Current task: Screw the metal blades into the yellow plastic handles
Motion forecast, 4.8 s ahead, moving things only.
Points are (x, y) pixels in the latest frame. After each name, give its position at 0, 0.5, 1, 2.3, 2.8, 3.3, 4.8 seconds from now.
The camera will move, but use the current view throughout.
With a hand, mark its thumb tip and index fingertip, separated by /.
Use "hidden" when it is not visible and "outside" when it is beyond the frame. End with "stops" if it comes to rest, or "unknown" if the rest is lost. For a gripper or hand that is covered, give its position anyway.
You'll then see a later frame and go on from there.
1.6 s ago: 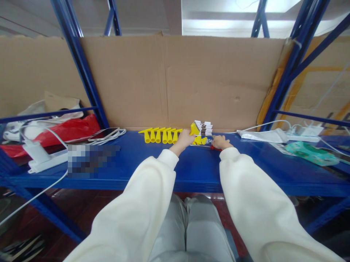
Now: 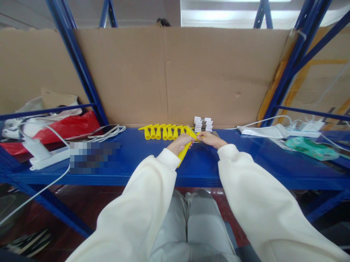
yellow plastic scraper handle: (186, 147) (185, 147) (181, 145) (177, 145) stops
left hand: (196, 140)/(195, 140) (193, 139)/(193, 138) (187, 139)/(187, 136) (181, 139)/(182, 136) (182, 140)/(183, 138) stops
right hand: (195, 138)/(196, 140) (196, 135)/(196, 132) (208, 134)/(210, 134) (216, 142)/(220, 141) (217, 142)/(221, 141) (216, 143)/(219, 142) (217, 143)/(219, 143)

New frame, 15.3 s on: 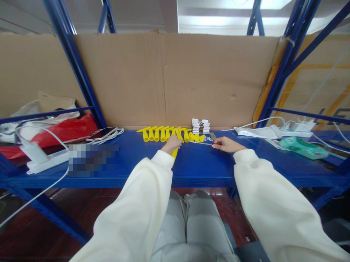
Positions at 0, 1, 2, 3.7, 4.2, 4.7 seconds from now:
yellow plastic scraper handle: (176, 150) (176, 150) (184, 143) stops
left hand: (181, 143)/(182, 143) (181, 143)/(182, 143) (191, 144)/(196, 139) stops
right hand: (209, 146)/(214, 148) (209, 146)/(214, 148) (211, 147)/(213, 147) (203, 140)/(203, 139) (206, 142)/(204, 140) (201, 136)/(200, 137)

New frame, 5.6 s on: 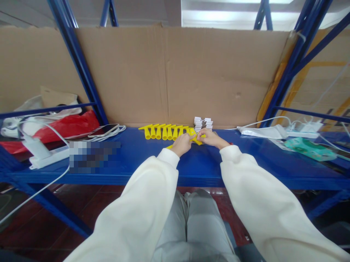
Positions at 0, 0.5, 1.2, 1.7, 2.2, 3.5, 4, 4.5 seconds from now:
left hand: (191, 141)/(195, 135) (190, 140)/(194, 135) (190, 139)/(194, 133) (190, 142)/(198, 135) (192, 136)/(189, 123) (197, 143)/(196, 130) stops
right hand: (198, 138)/(197, 140) (196, 138)/(197, 138) (195, 137)/(198, 137) (200, 134)/(201, 135) (218, 137)/(216, 138) (216, 140)/(213, 140) (215, 140)/(212, 141) (214, 141)/(211, 143)

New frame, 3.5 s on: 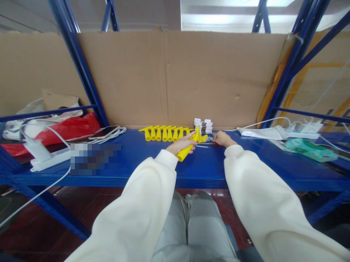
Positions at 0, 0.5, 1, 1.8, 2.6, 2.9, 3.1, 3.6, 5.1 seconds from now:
yellow plastic scraper handle: (188, 148) (188, 148) (188, 147) (188, 147) (187, 147) (188, 147) (187, 148) (188, 148) (174, 141)
left hand: (197, 145)/(196, 131) (197, 144)/(195, 131) (196, 144)/(195, 131) (196, 144)/(194, 132) (198, 144)/(196, 132) (197, 144)/(197, 132) (197, 145)/(199, 132) (200, 145)/(200, 131) (183, 137)/(180, 126)
right hand: (216, 141)/(213, 142) (215, 142)/(212, 142) (214, 142)/(211, 144) (199, 133)/(202, 132) (196, 133)/(200, 131) (196, 134)/(201, 131) (198, 134)/(201, 131) (201, 133)/(201, 134) (212, 147)/(214, 146)

